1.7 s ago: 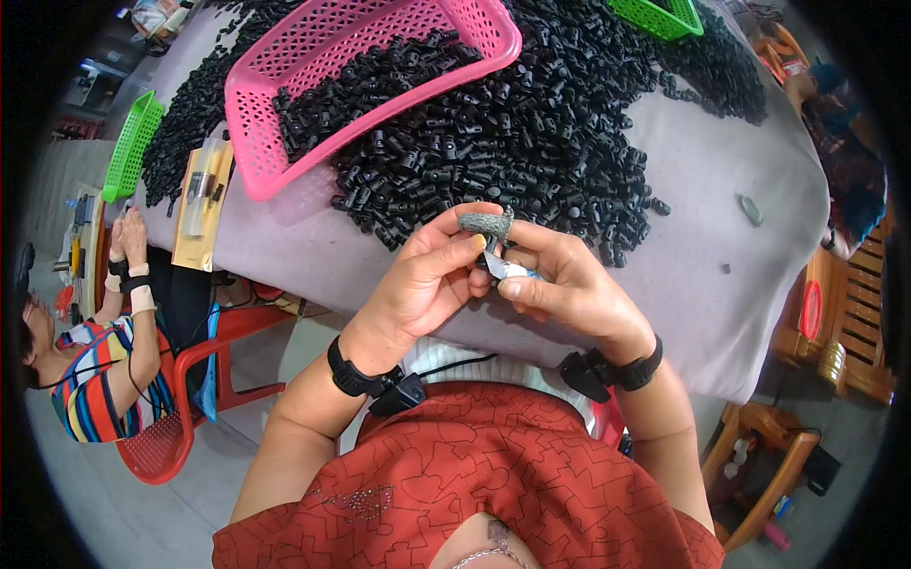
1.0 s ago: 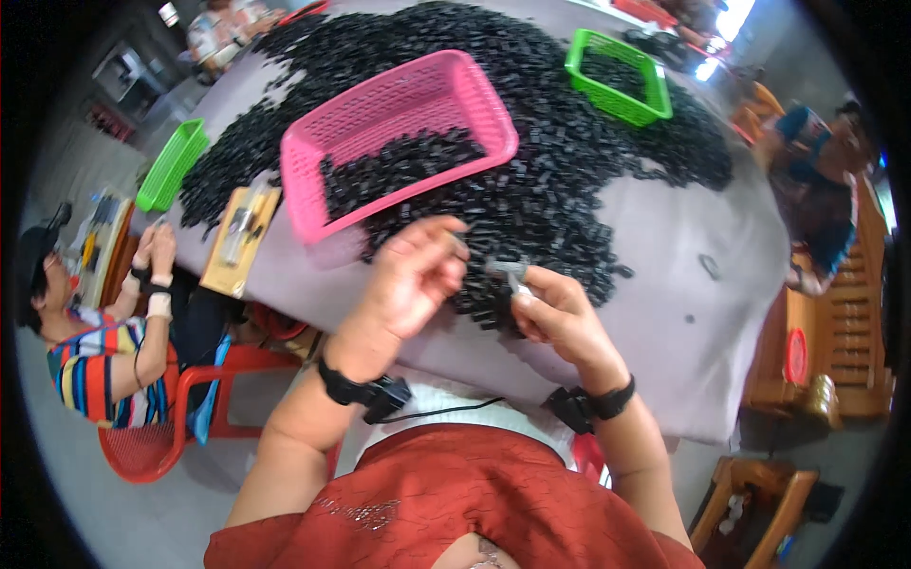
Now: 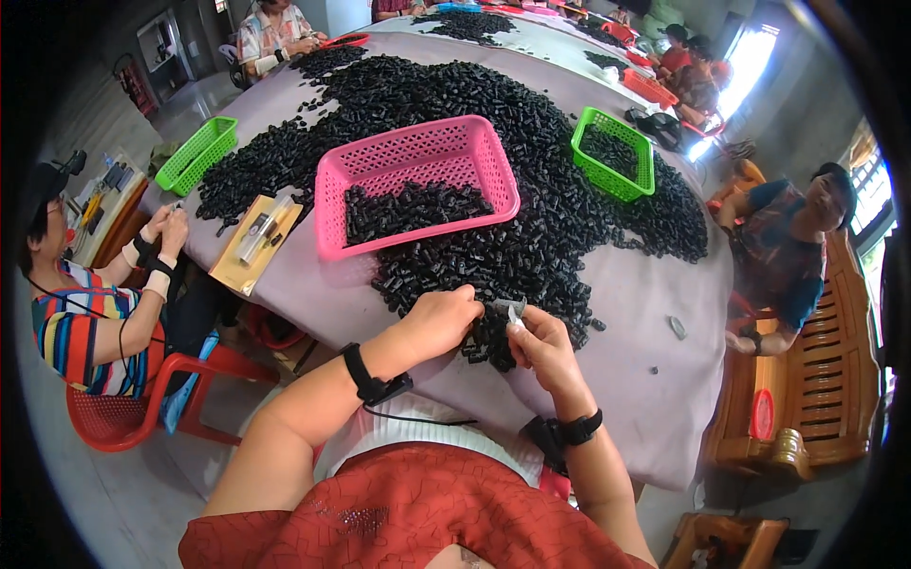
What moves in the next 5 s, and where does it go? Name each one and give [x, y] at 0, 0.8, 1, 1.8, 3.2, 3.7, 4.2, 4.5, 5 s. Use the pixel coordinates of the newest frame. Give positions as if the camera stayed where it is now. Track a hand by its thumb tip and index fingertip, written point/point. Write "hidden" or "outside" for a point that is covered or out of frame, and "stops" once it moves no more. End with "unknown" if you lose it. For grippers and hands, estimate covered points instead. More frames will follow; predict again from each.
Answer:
small trimming knife with taped handle: [515, 323] [485, 351] [493, 334] [524, 278] [427, 335] [504, 286] [544, 296] [525, 306] [526, 305]
small black plastic part: hidden hidden hidden [497, 265] [414, 313] [488, 263] [511, 282] [507, 285] [510, 290]
left hand: [468, 325]/[476, 314] [461, 335]/[462, 330] [467, 319]/[468, 317] [493, 265]/[494, 264] [409, 303]/[410, 301] [488, 265]/[492, 264] [506, 269]/[519, 271] [504, 271]/[511, 268] [508, 278]/[513, 270]
right hand: [509, 325]/[515, 333] [477, 359]/[470, 356] [484, 341]/[479, 338] [514, 281]/[506, 277] [420, 339]/[411, 338] [495, 290]/[488, 288] [539, 295]/[531, 281] [519, 305]/[517, 279] [521, 303]/[513, 282]

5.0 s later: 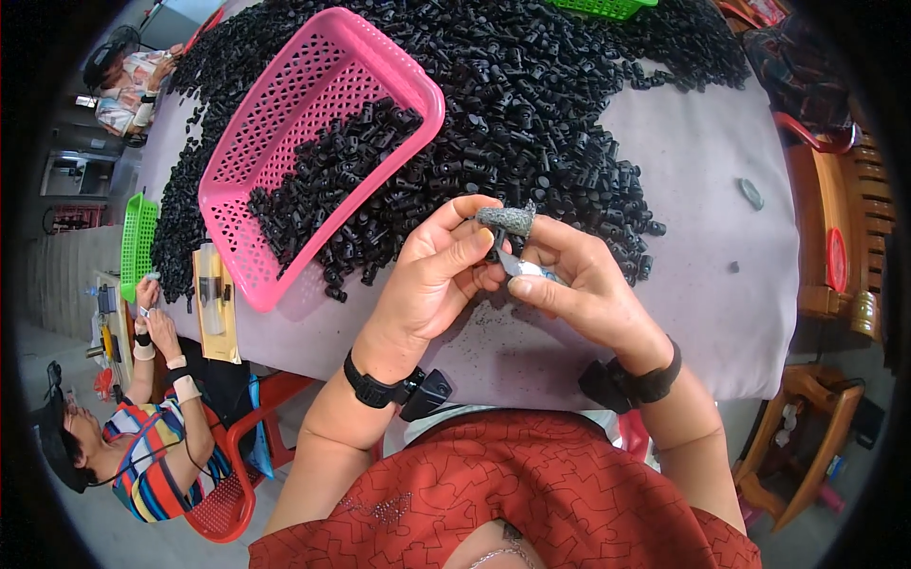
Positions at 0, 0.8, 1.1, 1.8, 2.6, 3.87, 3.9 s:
small trimming knife with taped handle: [527, 269] [530, 264] [534, 256] [547, 231] [529, 270] stops
small black plastic part: [497, 242] [498, 246] [499, 245] [470, 229] [499, 247] [502, 256] [502, 255]
left hand: [483, 230]/[491, 202] [488, 230]/[498, 205] [486, 229]/[501, 203] [450, 212]/[473, 200] [486, 229]/[499, 192] [492, 241]/[510, 199] [492, 241]/[510, 199]
right hand: [513, 281]/[497, 228] [514, 277]/[498, 238] [517, 267]/[502, 239] [532, 237]/[520, 224] [515, 280]/[496, 230] [521, 289]/[497, 252] [521, 289]/[496, 250]

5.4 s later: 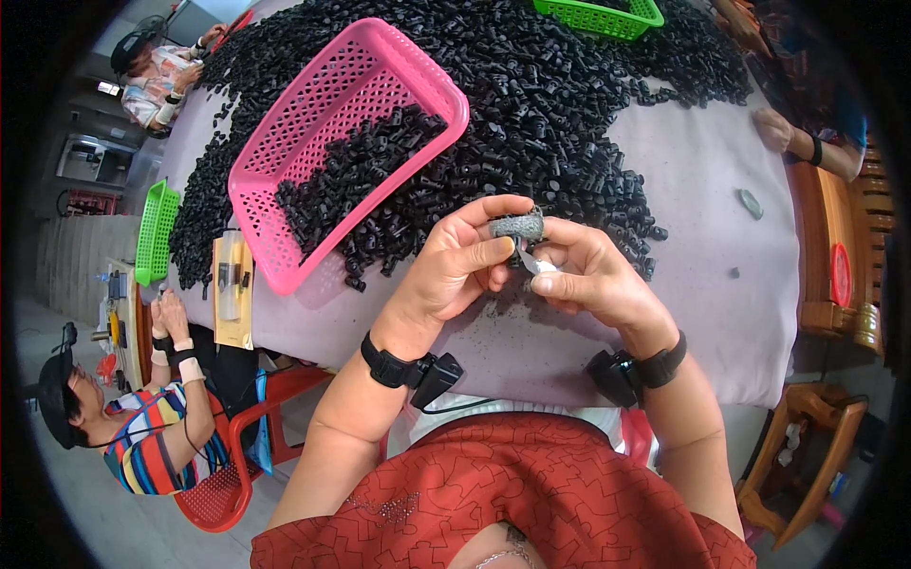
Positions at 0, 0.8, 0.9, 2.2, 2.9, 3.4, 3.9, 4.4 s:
small trimming knife with taped handle: [544, 267] [559, 233] [562, 231] [537, 259] [542, 254] [556, 228] [551, 239] [537, 260]
small black plastic part: hidden hidden hidden [513, 244] [513, 245] [494, 222] [502, 220] [510, 239]
left hand: [510, 242]/[527, 205] [377, 161]/[351, 129] [385, 162]/[358, 127] [503, 226]/[519, 200] [503, 228]/[525, 204] [481, 209]/[498, 197] [488, 211]/[505, 190] [500, 222]/[515, 192]
right hand: [535, 278]/[509, 244] [550, 238]/[527, 215] [552, 237]/[530, 215] [526, 268]/[510, 222] [532, 259]/[512, 228] [546, 232]/[534, 217] [541, 242]/[527, 210] [526, 269]/[510, 222]

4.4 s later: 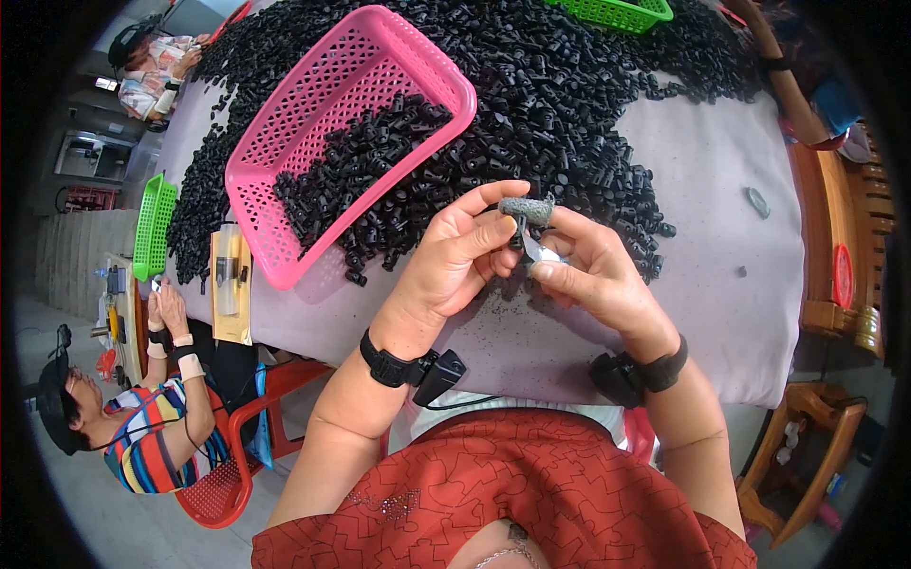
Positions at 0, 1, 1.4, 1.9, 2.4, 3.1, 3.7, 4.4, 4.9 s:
small trimming knife with taped handle: [545, 256] [560, 232] [560, 228] [558, 231] [557, 230] [559, 230] [558, 226] [562, 225] [542, 258]
small black plastic part: [517, 233] [517, 228] [372, 167] hidden hidden hidden hidden hidden hidden
small black plastic part: hidden hidden hidden hidden hidden [520, 230] [537, 240] [511, 216] [516, 227]
left hand: [508, 216]/[522, 185] [506, 220]/[514, 179] [368, 175]/[348, 154] [400, 156]/[394, 134] [489, 216]/[504, 184] [519, 238]/[527, 204] [533, 251]/[537, 212] [504, 212]/[520, 198] [506, 213]/[520, 178]
right hand: [534, 265]/[517, 216] [552, 234]/[532, 206] [550, 233]/[533, 219] [548, 235]/[531, 221] [547, 236]/[530, 219] [549, 236]/[531, 211] [547, 230]/[535, 213] [550, 229]/[537, 205] [532, 268]/[515, 206]

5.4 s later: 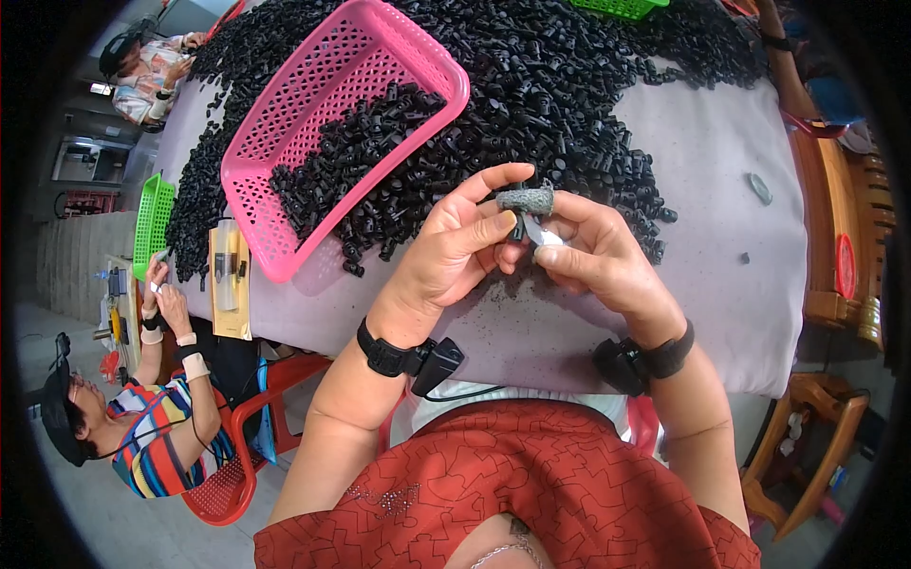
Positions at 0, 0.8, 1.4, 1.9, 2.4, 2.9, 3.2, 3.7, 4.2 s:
small trimming knife with taped handle: [548, 239] [548, 244] [558, 228] [554, 228] [567, 204] [574, 199] [568, 209] [559, 229] [558, 210]
small black plastic part: [517, 225] [517, 227] [506, 207] [355, 151] hidden hidden hidden hidden hidden
left hand: [511, 211]/[527, 169] [513, 216]/[529, 173] [500, 204]/[512, 162] [361, 159]/[345, 139] [486, 191]/[497, 169] [519, 212]/[533, 189] [523, 206]/[533, 180] [526, 191]/[545, 181] [533, 196]/[549, 183]
right hand: [539, 248]/[515, 208] [538, 256]/[514, 211] [551, 237]/[524, 189] [545, 236]/[520, 197] [556, 214]/[534, 181] [567, 201]/[548, 181] [560, 214]/[541, 186] [548, 239]/[536, 177] [549, 219]/[533, 174]

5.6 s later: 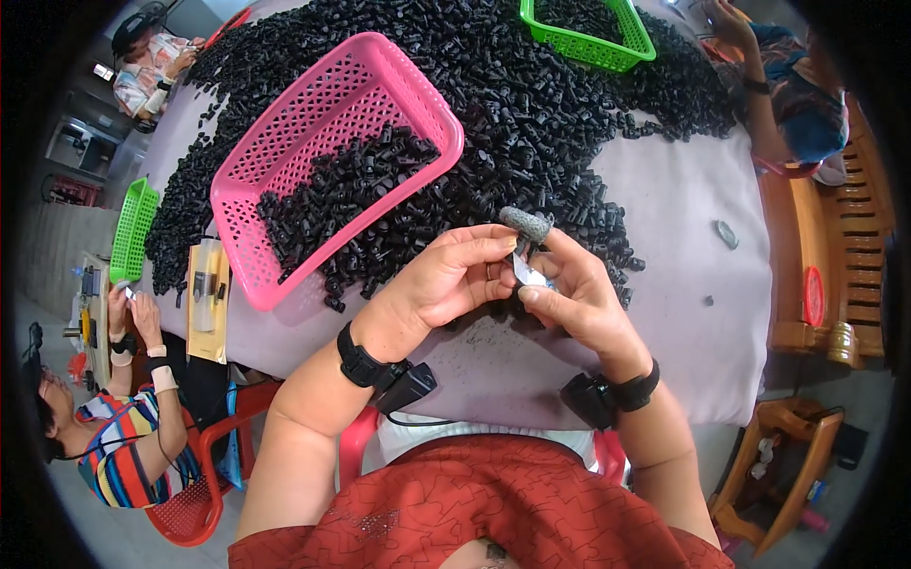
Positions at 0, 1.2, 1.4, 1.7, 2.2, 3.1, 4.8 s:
small trimming knife with taped handle: [534, 279] [551, 256] [543, 261] [547, 262] [532, 272] [538, 275] [491, 432]
small black plastic part: [520, 248] [502, 243] [497, 236] [507, 234] [510, 245] [513, 255] [463, 421]
left hand: [499, 235]/[519, 236] [493, 233]/[507, 220] [485, 224]/[505, 215] [492, 221]/[516, 210] [499, 228]/[518, 219] [504, 238]/[531, 215] [450, 428]/[479, 356]
right hand: [524, 289]/[514, 221] [542, 260]/[526, 221] [536, 267]/[524, 213] [537, 268]/[531, 204] [522, 285]/[512, 225] [527, 285]/[508, 235] [481, 455]/[451, 387]

